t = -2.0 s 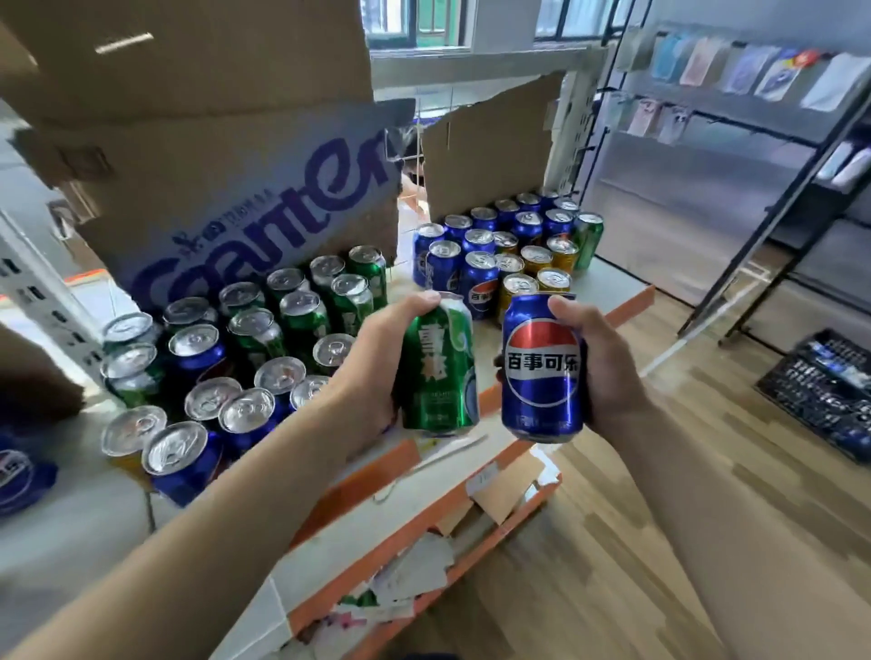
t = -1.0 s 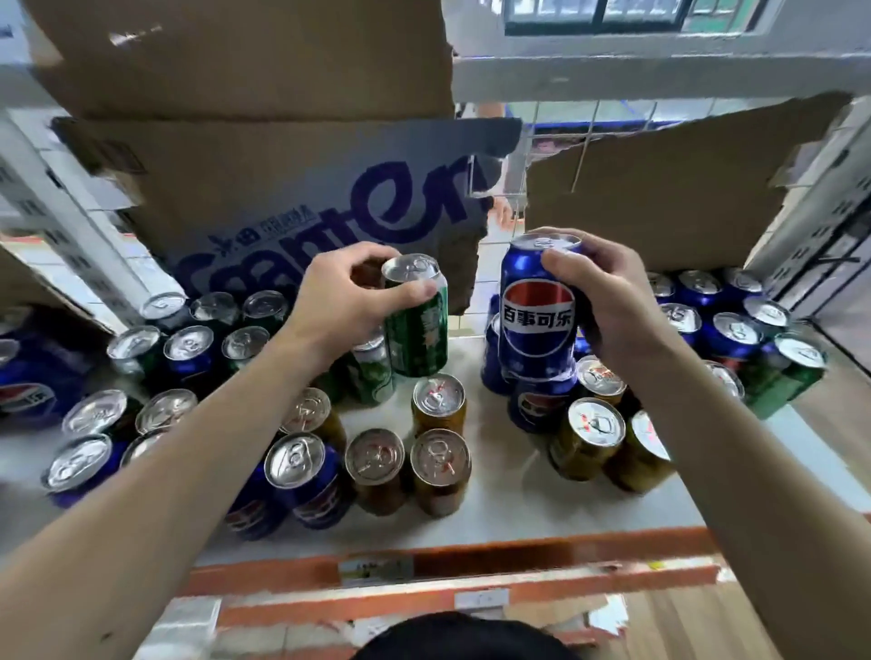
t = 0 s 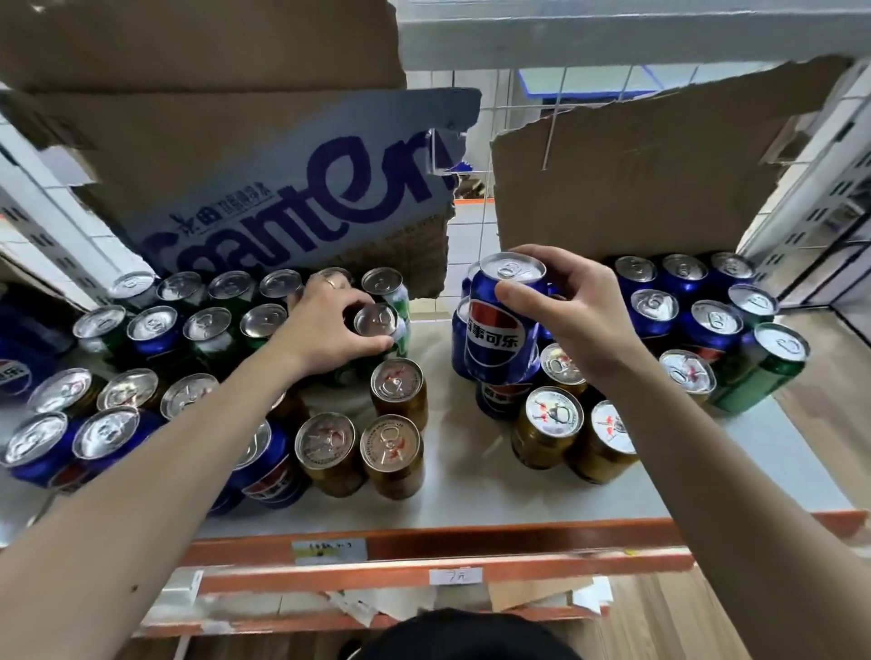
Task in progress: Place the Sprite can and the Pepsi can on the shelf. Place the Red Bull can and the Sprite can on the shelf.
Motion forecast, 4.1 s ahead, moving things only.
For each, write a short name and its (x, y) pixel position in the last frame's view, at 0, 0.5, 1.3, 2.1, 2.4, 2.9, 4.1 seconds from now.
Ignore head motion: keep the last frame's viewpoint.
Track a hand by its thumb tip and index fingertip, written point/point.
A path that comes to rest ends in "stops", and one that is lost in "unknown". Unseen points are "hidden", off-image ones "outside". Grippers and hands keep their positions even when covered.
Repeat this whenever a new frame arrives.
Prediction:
blue Pepsi can: (504, 320) (563, 327) (783, 446) (802, 415) (801, 408) stops
left hand: (400, 343)/(375, 305) (440, 327)/(438, 263) (636, 426)/(635, 359) (680, 419)/(646, 370) (673, 416)/(645, 374) (664, 409)/(645, 373) (625, 338)/(587, 312)
right hand: (503, 290)/(507, 254) (572, 305)/(600, 258) (771, 422)/(816, 388) (767, 406)/(773, 372) (760, 403)/(765, 368) (813, 337)/(813, 306) (756, 308)/(749, 301)

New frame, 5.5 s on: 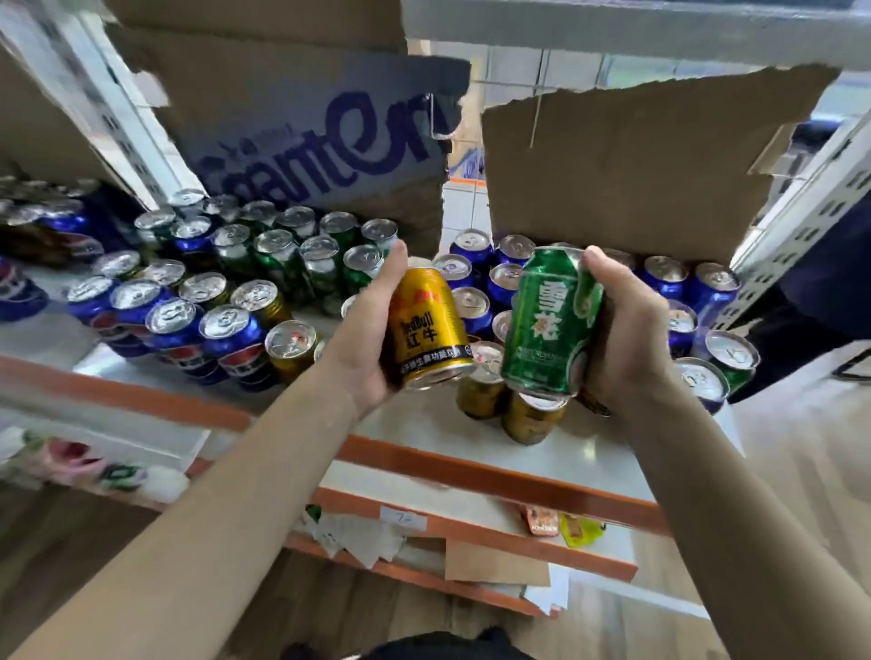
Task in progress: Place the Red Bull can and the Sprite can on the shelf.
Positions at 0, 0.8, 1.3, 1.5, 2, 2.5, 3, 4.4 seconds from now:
gold Red Bull can: (429, 324) (91, 330) (111, 289) (122, 269) (176, 261) (160, 249) outside outside
green Sprite can: (551, 323) (195, 319) (211, 272) (246, 247) (295, 285) (310, 290) (310, 290) hidden
left hand: (413, 249)/(448, 290) (56, 273)/(117, 280) (105, 236)/(131, 249) (115, 220)/(139, 230) (159, 221)/(184, 223) (154, 218)/(162, 209) outside outside
right hand: (583, 252)/(531, 267) (177, 252)/(180, 241) (187, 235)/(213, 206) (221, 232)/(248, 194) (276, 285)/(297, 247) (251, 275)/(281, 225) (6, 235)/(17, 195) outside

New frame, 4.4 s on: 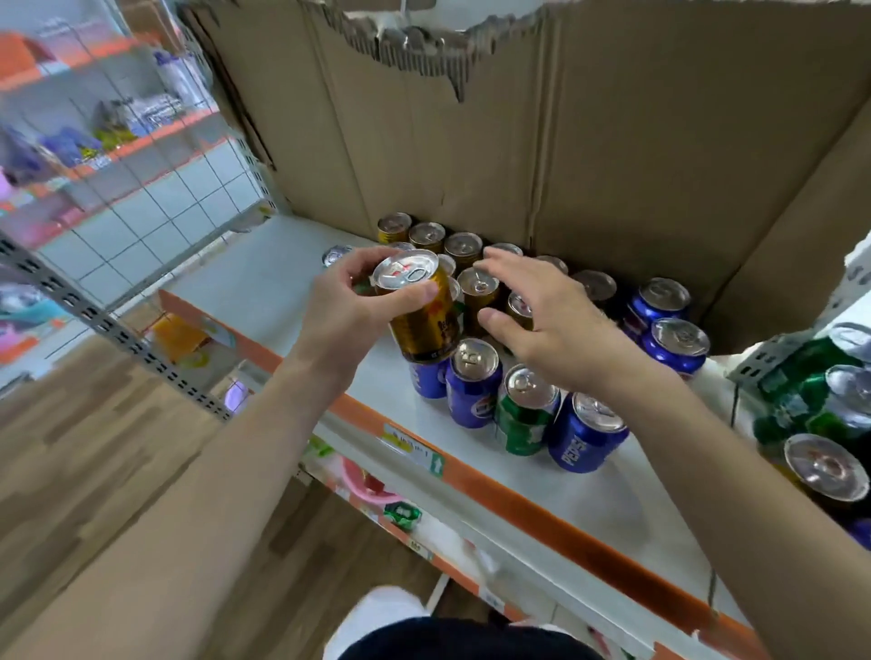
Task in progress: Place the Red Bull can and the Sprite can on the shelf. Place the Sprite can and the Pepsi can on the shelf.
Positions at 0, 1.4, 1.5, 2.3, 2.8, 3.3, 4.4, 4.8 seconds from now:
gold Red Bull can: (418, 305) (346, 230) (351, 237) (372, 253) (372, 255) (372, 255) (372, 255) hidden
green Sprite can: (338, 260) (338, 260) (338, 260) (338, 260) (338, 260) (346, 285) (423, 295) (714, 541)
blue Pepsi can: (474, 382) (474, 382) (474, 382) (474, 382) (474, 382) (458, 394) (537, 360) outside
left hand: (434, 290)/(410, 256) (347, 233)/(353, 204) (351, 240)/(357, 214) (361, 249)/(364, 240) (329, 254)/(348, 244) (342, 291)/(348, 245) (412, 225)/(455, 254) (755, 451)/(819, 519)
right hand: (480, 311)/(476, 256) (379, 268)/(393, 234) (380, 274)/(392, 249) (394, 263)/(399, 267) (405, 265)/(418, 273) (399, 362)/(443, 304) (480, 318)/(531, 294) outside

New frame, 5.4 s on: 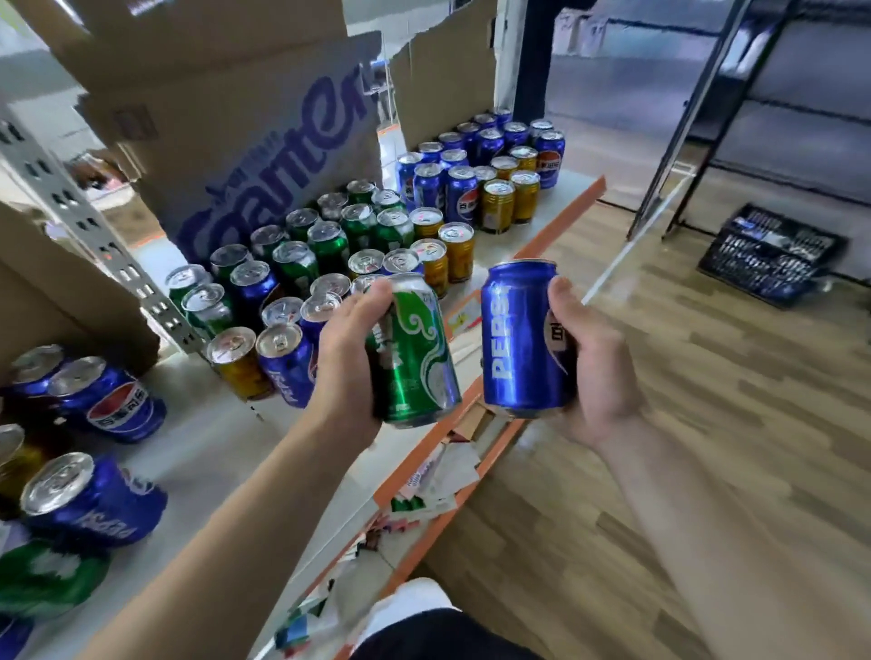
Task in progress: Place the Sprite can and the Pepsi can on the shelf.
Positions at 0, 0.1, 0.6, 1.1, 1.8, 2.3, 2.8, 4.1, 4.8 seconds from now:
green Sprite can: (411, 351) (426, 332) (401, 244) (365, 207) (373, 196) (381, 210) (393, 174) (420, 195) (420, 199)
blue Pepsi can: (527, 339) (538, 314) (472, 207) (460, 144) (511, 111) (482, 109) (480, 113) (498, 91) (534, 118)
left hand: (394, 280)/(404, 300) (414, 260)/(415, 287) (393, 177)/(384, 200) (353, 145)/(340, 170) (383, 158)/(352, 152) (402, 192)/(368, 173) (411, 147)/(371, 139) (436, 185)/(412, 168) (481, 159)/(449, 142)
right hand: (552, 283)/(500, 294) (553, 264)/(512, 281) (478, 171)/(468, 197) (452, 123)/(439, 154) (479, 111)/(466, 128) (456, 109)/(442, 122) (459, 110)/(447, 120) (474, 98)/(457, 104) (520, 130)/(513, 110)

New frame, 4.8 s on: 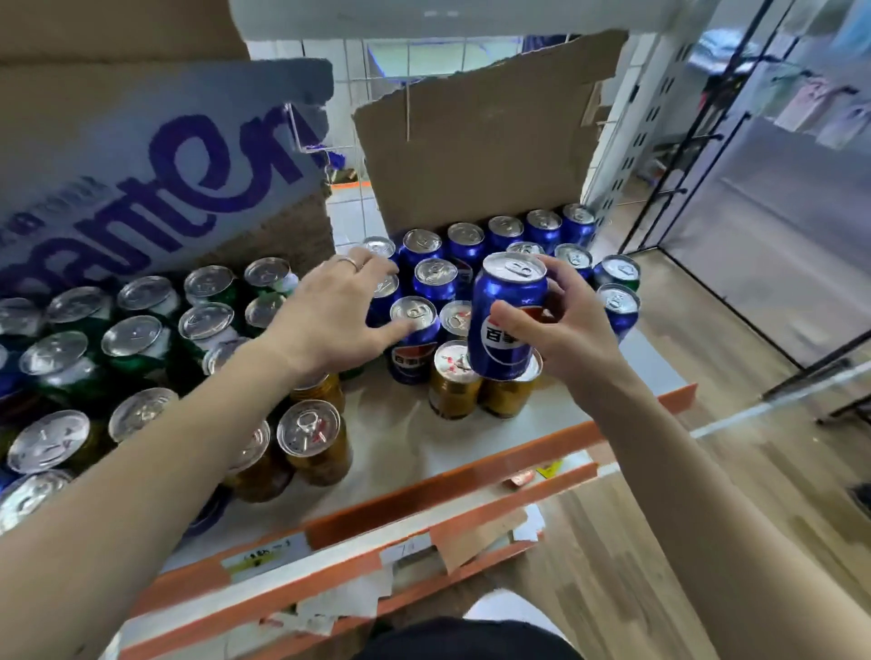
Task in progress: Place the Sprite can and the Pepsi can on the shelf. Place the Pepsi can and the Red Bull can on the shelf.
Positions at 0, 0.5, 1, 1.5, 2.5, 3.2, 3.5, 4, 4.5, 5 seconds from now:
blue Pepsi can: (505, 316) (676, 349) (675, 337) (651, 323) (662, 309) stops
blue Pepsi can: (72, 520) (72, 520) (72, 520) (72, 520) (72, 520) (72, 520) (72, 520) (72, 520) (48, 520) outside
gold Red Bull can: (147, 419) (147, 419) (147, 419) (147, 419) (147, 419) (147, 419) (147, 419) (147, 419) (146, 419) (61, 391)
left hand: (417, 322)/(395, 266) (614, 352)/(577, 297) (625, 354)/(594, 301) (611, 356)/(592, 306) (432, 417)/(390, 354) (58, 588)/(28, 520) (45, 528)/(16, 468) (36, 515)/(38, 449) (55, 544)/(32, 450) outside
right hand: (490, 313)/(514, 263) (678, 359)/(688, 305) (673, 352)/(685, 306) (653, 340)/(657, 293) (499, 383)/(481, 311) (176, 529)/(155, 454) (174, 442)/(146, 392) (174, 420)/(106, 390) (166, 422)/(109, 391) (46, 399)/(52, 302)

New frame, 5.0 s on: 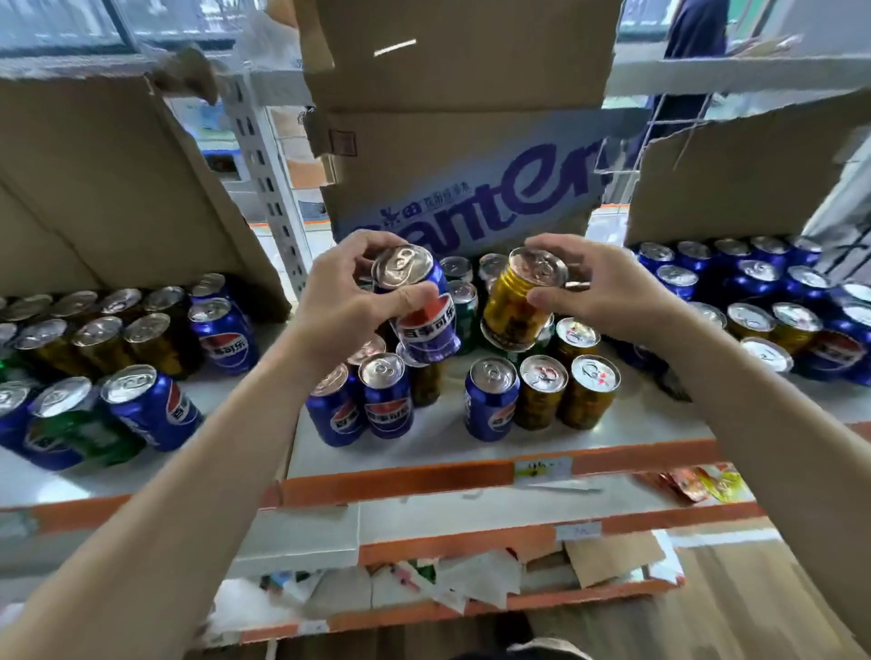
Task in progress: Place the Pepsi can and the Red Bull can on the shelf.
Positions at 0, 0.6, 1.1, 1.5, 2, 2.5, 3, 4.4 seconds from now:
blue Pepsi can: (416, 303) (660, 385) (868, 391) outside outside outside outside hidden
gold Red Bull can: (521, 299) (781, 428) outside outside outside outside (858, 336) (15, 397)
left hand: (440, 293)/(413, 250) (701, 376)/(669, 317) outside/(861, 329) outside outside/(867, 316) outside/(849, 324) (786, 342)/(752, 298) outside
right hand: (525, 300)/(522, 246) (790, 428)/(814, 355) outside outside outside outside (866, 334)/(851, 273) outside

